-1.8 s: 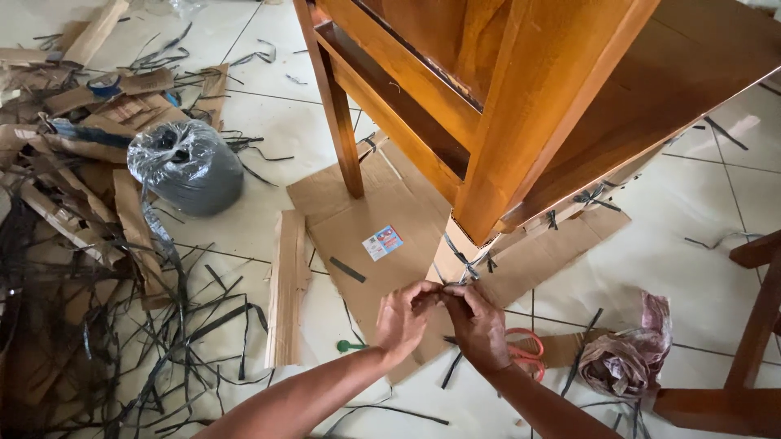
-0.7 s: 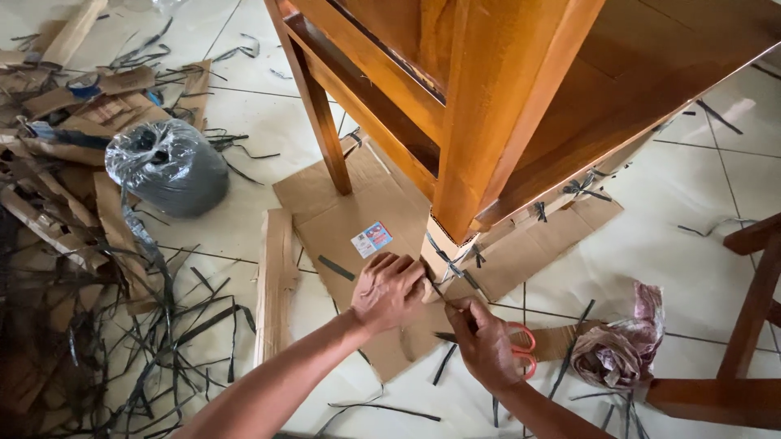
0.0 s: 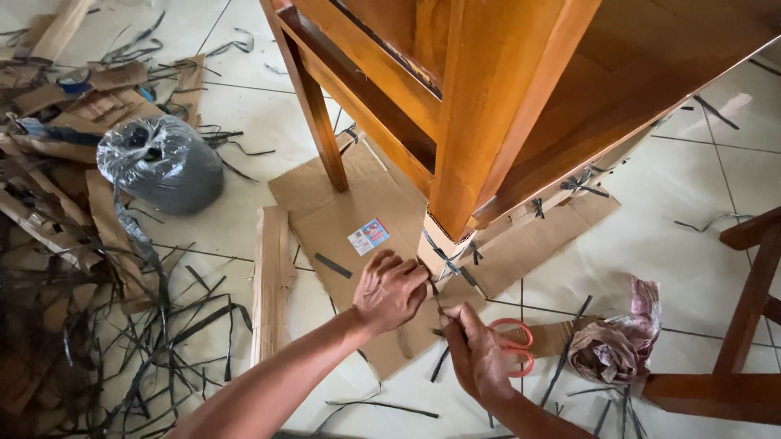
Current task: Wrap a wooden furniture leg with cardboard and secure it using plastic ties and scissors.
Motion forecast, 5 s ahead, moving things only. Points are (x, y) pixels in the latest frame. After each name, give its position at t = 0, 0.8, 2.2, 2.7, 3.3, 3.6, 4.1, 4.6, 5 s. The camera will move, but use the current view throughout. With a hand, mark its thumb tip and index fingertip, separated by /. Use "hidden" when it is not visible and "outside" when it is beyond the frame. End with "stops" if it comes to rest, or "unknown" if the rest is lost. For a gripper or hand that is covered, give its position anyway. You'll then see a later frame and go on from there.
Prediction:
red-handled scissors: (503, 344) (484, 339) (450, 334) (448, 330) (450, 363) (457, 372) stops
black plastic tie strip: (436, 295) (402, 359) (381, 370) (379, 368) (368, 374) (396, 367) (437, 329) (443, 353) (439, 355)
left hand: (420, 280)/(420, 277) (415, 298)/(417, 304) (410, 301)/(414, 304) (408, 301)/(413, 304) (400, 329)/(405, 327) (411, 337)/(413, 330) (412, 322)/(415, 320) (425, 297)/(416, 260) (424, 298)/(422, 261)
right hand: (444, 324)/(442, 327) (490, 351)/(490, 328) (441, 343)/(423, 322) (445, 346)/(423, 321) (452, 375)/(450, 362) (460, 371)/(459, 356) (461, 332)/(451, 332) (443, 311)/(448, 289) (428, 297)/(440, 307)

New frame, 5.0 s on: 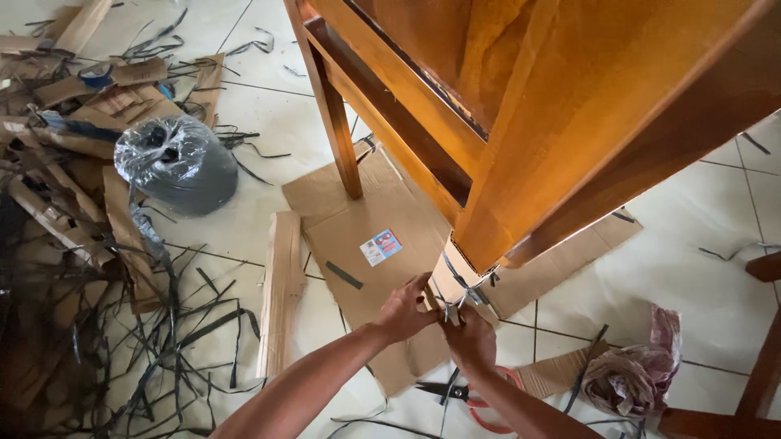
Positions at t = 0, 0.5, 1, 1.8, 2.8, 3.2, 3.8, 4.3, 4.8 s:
black plastic tie strip: (450, 376) (455, 374) (452, 369) (423, 309) (429, 321) (429, 330) (437, 336) (439, 346) (434, 321)
left hand: (438, 316)/(437, 276) (426, 298)/(444, 266) (422, 281)/(430, 278) (408, 327)/(413, 330) (427, 340)/(428, 341) (424, 344)/(431, 342) (430, 327)/(429, 329) (431, 325)/(431, 330) (427, 334)/(433, 337)
right hand: (442, 314)/(453, 324) (452, 314)/(446, 297) (434, 319)/(436, 309) (459, 331)/(455, 324) (438, 331)/(434, 322) (431, 325)/(434, 333) (447, 365)/(454, 372) (447, 344)/(451, 341) (442, 333)/(439, 330)

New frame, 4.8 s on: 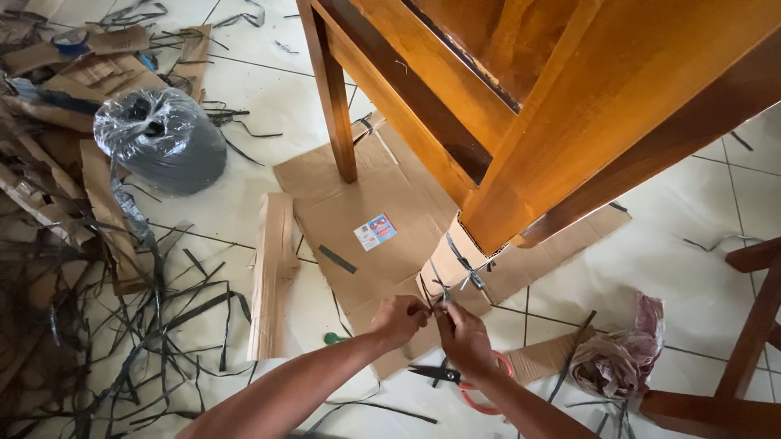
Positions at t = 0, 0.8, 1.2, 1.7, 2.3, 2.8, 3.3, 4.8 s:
black plastic tie strip: (430, 304) (428, 295) (427, 293) (424, 300) (428, 302) (423, 295) (424, 292) (423, 288)
left hand: (422, 316)/(427, 320) (424, 288)/(428, 307) (424, 296)/(429, 305) (422, 316)/(428, 311) (395, 295)/(394, 301) (403, 283)/(403, 291) (399, 273)/(411, 279) (423, 287)/(416, 280)
right hand: (439, 315)/(435, 312) (436, 306)/(439, 316) (434, 305)/(434, 315) (426, 312)/(426, 314) (457, 320)/(457, 320) (474, 304)/(464, 299) (442, 308)/(441, 306) (445, 314)/(450, 323)

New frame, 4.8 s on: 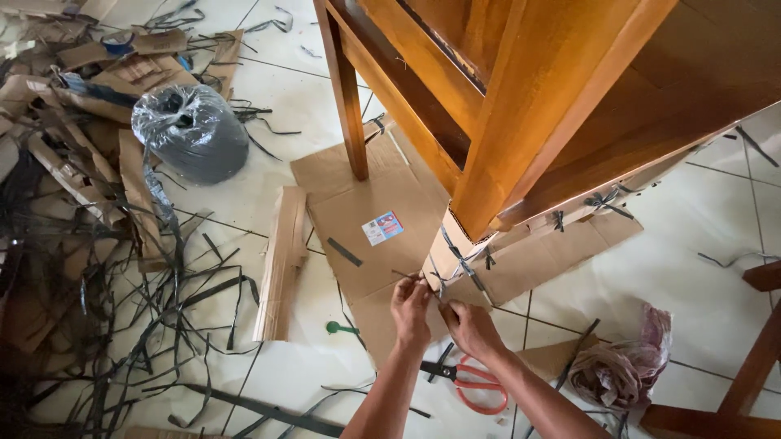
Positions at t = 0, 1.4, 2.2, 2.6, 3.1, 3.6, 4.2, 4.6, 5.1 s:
black plastic tie strip: (423, 284) (432, 290) stops
left hand: (423, 282)/(417, 276) (420, 286)/(420, 288) (429, 294)/(427, 286) (428, 296)/(428, 287) (433, 300)/(433, 290) (431, 300)/(432, 296) (429, 301)/(429, 297) stops
right hand: (443, 310)/(448, 319) (447, 312)/(448, 308) (445, 307)/(440, 301) (441, 312)/(434, 307) (439, 312)/(440, 297) (439, 303)/(443, 298) (439, 304)/(435, 295) (440, 308)/(433, 295) (443, 309)/(442, 299)

